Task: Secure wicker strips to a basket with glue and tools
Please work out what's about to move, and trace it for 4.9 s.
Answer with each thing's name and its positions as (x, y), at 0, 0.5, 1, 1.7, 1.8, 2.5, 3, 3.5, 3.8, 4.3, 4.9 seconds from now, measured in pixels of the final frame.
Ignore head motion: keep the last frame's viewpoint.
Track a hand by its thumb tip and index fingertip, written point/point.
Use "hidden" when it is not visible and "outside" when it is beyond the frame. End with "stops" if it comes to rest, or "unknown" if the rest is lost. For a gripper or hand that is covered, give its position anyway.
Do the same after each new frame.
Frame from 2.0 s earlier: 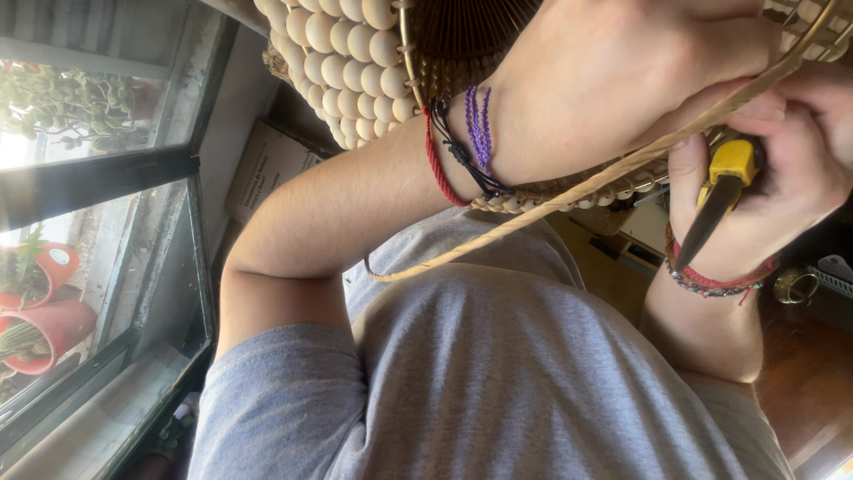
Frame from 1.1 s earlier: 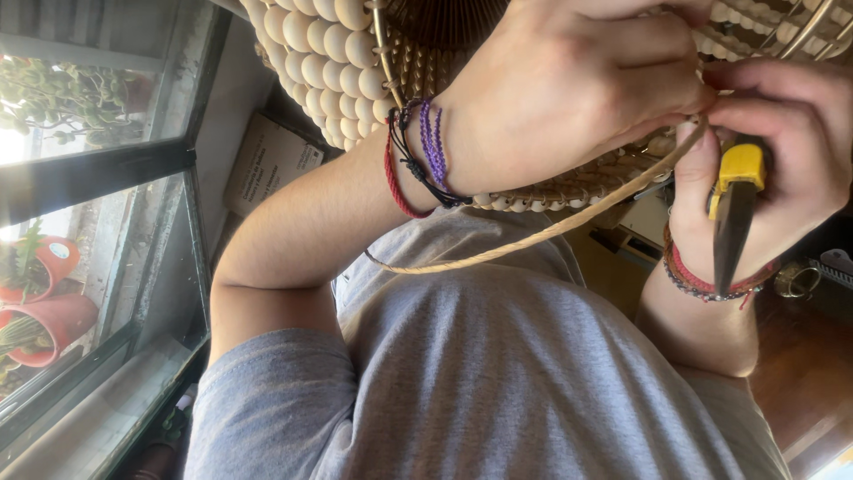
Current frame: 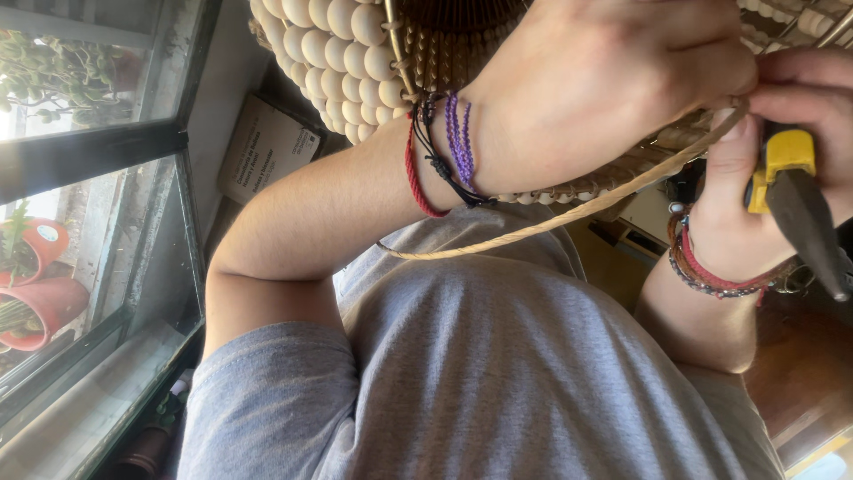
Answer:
wooden-bead basket with gold wire frame: (493, 27) (495, 33) (497, 27) outside outside outside (591, 62) (564, 61) (543, 45) (554, 48) (557, 43)
long twisted wicker strip: (586, 211) (607, 223) (596, 213) (598, 211) (602, 208) (601, 237) (687, 144) (670, 151) (657, 152) (684, 161) (692, 150)
yellow and black needle-nose pliers: (789, 167) (804, 159) (798, 154) (786, 160) (784, 161) (680, 222) (733, 193) (707, 187) (706, 199) (717, 209) (729, 203)
left hand: (731, 76)/(703, 88) (750, 85)/(710, 75) (731, 86)/(706, 81) (778, 65)/(728, 79) (779, 68)/(746, 77) (602, 176)/(643, 201) (697, 177)/(709, 180) (645, 183)/(653, 177) (627, 186)/(651, 162) (615, 182)/(621, 185) (603, 188)/(626, 151)
right hand: (746, 104)/(738, 98) (751, 99)/(743, 85) (756, 88)/(747, 87) (736, 92)/(735, 107) (737, 89)/(733, 108) (642, 228)/(671, 221) (741, 222)/(705, 188) (707, 220)/(682, 186) (696, 221)/(681, 193) (699, 226)/(687, 208) (715, 221)/(695, 182)

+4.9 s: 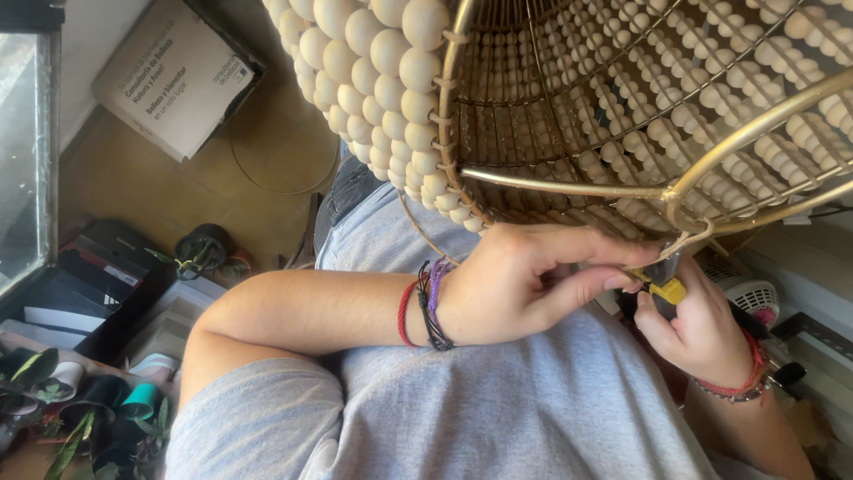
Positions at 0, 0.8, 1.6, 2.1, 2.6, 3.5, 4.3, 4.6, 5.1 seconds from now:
long twisted wicker strip: (670, 248) (672, 247) (676, 249) (681, 252) (682, 260) (682, 255) (685, 257) (681, 280) (667, 284)
left hand: (620, 286)/(649, 255) (618, 288)/(648, 259) (612, 287)/(640, 263) (612, 294)/(644, 269) (600, 311)/(647, 281) (598, 308)/(645, 275) (601, 310)/(648, 280) (611, 327)/(644, 292) (612, 322)/(646, 285)
right hand: (649, 298)/(643, 261) (649, 294)/(641, 280) (650, 285)/(637, 258) (639, 292)/(615, 265) (615, 297)/(605, 269) (625, 292)/(604, 268) (632, 279)/(619, 269) (626, 295)/(612, 276) (635, 307)/(620, 259)

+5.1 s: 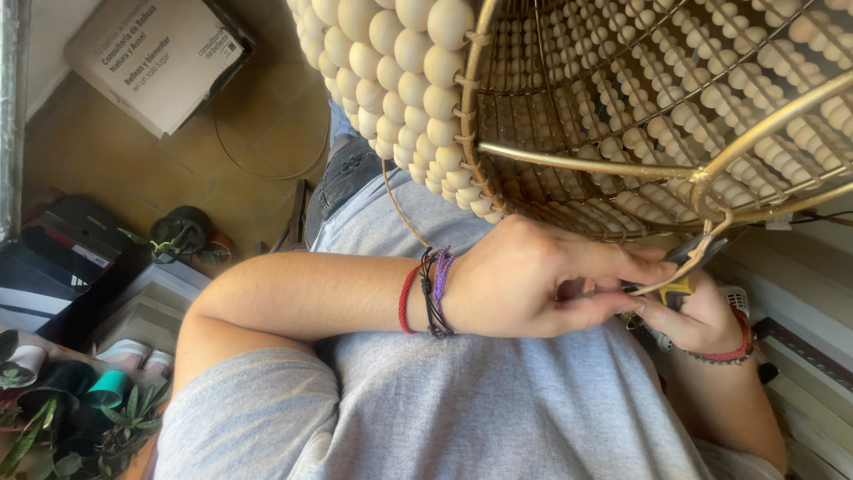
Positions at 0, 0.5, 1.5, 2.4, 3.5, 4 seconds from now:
wooden-bead basket with gold wire frame: (593, 100) (592, 100) (588, 95) (582, 93) (566, 88) (563, 86)
long twisted wicker strip: (673, 277) (671, 271) (669, 261) (657, 258) (629, 254) (634, 254)
left hand: (625, 312)/(663, 274) (619, 303)/(660, 275) (596, 295)/(643, 278) (596, 296)/(635, 286) (591, 294)/(628, 279) (590, 285)/(631, 271)
right hand: (633, 302)/(621, 253) (654, 289)/(635, 270) (652, 284)/(645, 295) (635, 297)/(629, 297) (658, 282)/(640, 267) (637, 283)/(639, 241)

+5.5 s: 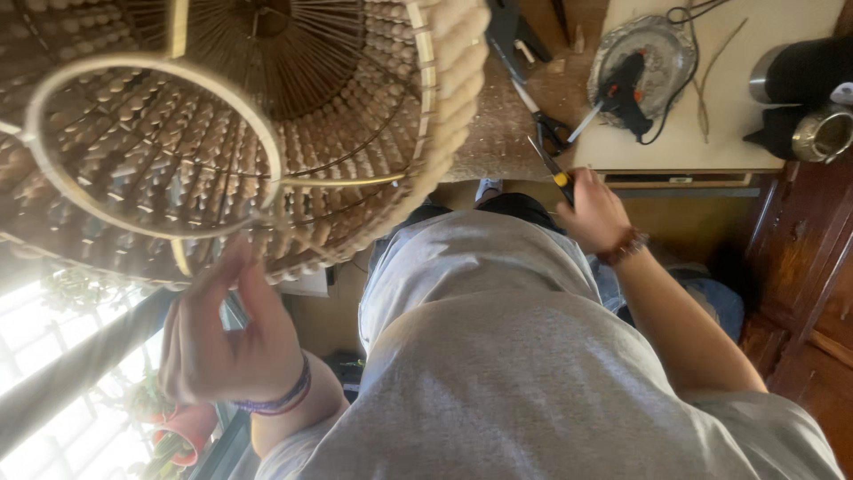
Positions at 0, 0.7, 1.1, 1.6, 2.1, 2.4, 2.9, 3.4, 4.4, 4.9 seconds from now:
wooden-bead basket with gold wire frame: (220, 113) (301, 131) stops
yellow and black needle-nose pliers: (561, 179) (554, 125) stops
black hot glue gun with orange nozzle: (622, 96) (622, 96) (622, 90) (655, 92) (802, 125) (805, 142) (798, 147) (795, 146) (791, 137) (804, 131)
small flat tan strip piece: hidden hidden (581, 37) (615, 65) (684, 126) (709, 139) (711, 141) (711, 140) (705, 142) (702, 143)
left hand: (254, 255)/(253, 252) (564, 66)/(558, 67) (574, 59)/(577, 60) (591, 91)/(595, 100) (696, 105)/(671, 138) (718, 114)/(674, 150) (716, 119)/(670, 156) (717, 119)/(672, 156) (718, 120)/(670, 157) (718, 123)/(694, 153)
right hand: (558, 204)/(571, 181) (568, 129)/(584, 117) (618, 126)/(637, 95) (652, 107)/(661, 108) (799, 154)/(816, 120) (811, 166)/(831, 135) (799, 164)/(825, 144) (793, 162)/(817, 145) (784, 152)/(818, 133) (794, 148)/(829, 131)

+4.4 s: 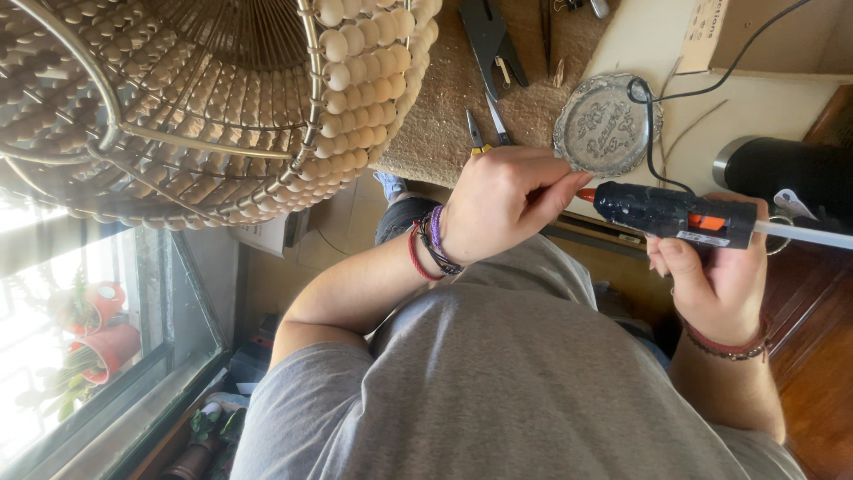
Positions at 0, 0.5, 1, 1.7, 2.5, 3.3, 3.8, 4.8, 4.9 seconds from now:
black hot glue gun with orange nozzle: (673, 215) (682, 212) (666, 224) (653, 227) (656, 216) (593, 124) (577, 141) stops
small flat tan strip piece: (574, 195) (573, 196) (569, 190) (568, 187) (570, 191) (520, 178) (161, 261) (127, 179) hidden
left hand: (583, 176)/(541, 201) (583, 179)/(571, 204) (577, 171)/(550, 197) (574, 166)/(539, 194) (583, 171)/(558, 196) (519, 162)/(520, 168) (133, 232)/(155, 217) (99, 174)/(141, 163) (96, 179)/(139, 167)
right hand: (668, 228)/(703, 219) (677, 227)/(710, 220) (653, 238)/(696, 226) (641, 245)/(684, 223) (649, 237)/(661, 232) (598, 151)/(608, 114) (305, 222)/(287, 190) (199, 197)/(218, 197) (190, 198)/(218, 203)

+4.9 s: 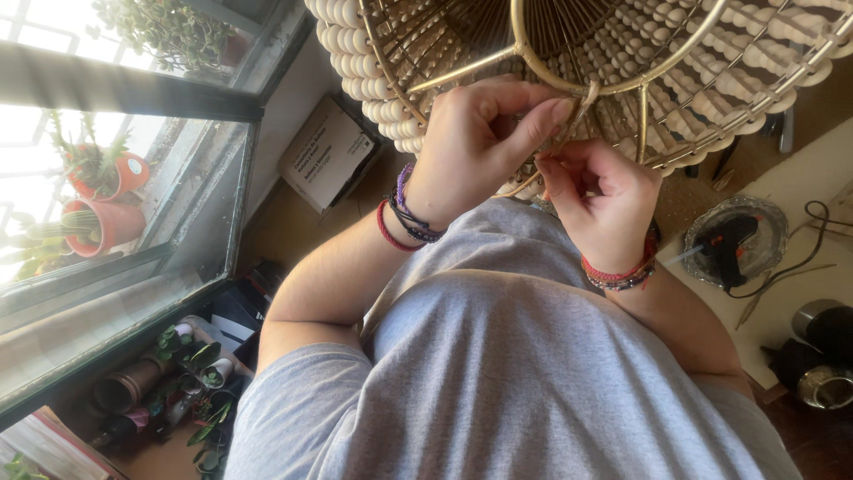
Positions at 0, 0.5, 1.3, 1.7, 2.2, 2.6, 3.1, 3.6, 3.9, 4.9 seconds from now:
wooden-bead basket with gold wire frame: (570, 60) (572, 61) (591, 47) (592, 49) (590, 48) (584, 47) (585, 48) (585, 38) (564, 50) outside
long twisted wicker strip: (565, 136) (564, 136) (561, 145) (563, 144) (560, 146) (557, 150) (542, 211) (520, 218) (467, 120) (515, 210)
small flat tan strip piece: hidden hidden hidden hidden (559, 105) (591, 122) (597, 124) (611, 98) (621, 78) (632, 113)
left hand: (563, 111)/(569, 115) (568, 107)/(580, 99) (591, 124)/(578, 120) (591, 120)/(581, 115) (530, 89)/(559, 90) (588, 110)/(587, 99) (612, 159)/(580, 109) (628, 107)/(636, 82) (627, 34)/(622, 24) (625, 122)/(621, 112)
right hand: (542, 156)/(553, 171) (541, 160)/(555, 164) (544, 161)/(551, 160) (546, 158)/(556, 158) (549, 154)/(554, 163) (545, 152)/(556, 160) (551, 184)/(557, 200) (705, 105)/(681, 97) (623, 93)/(635, 67) (631, 216)/(653, 186)

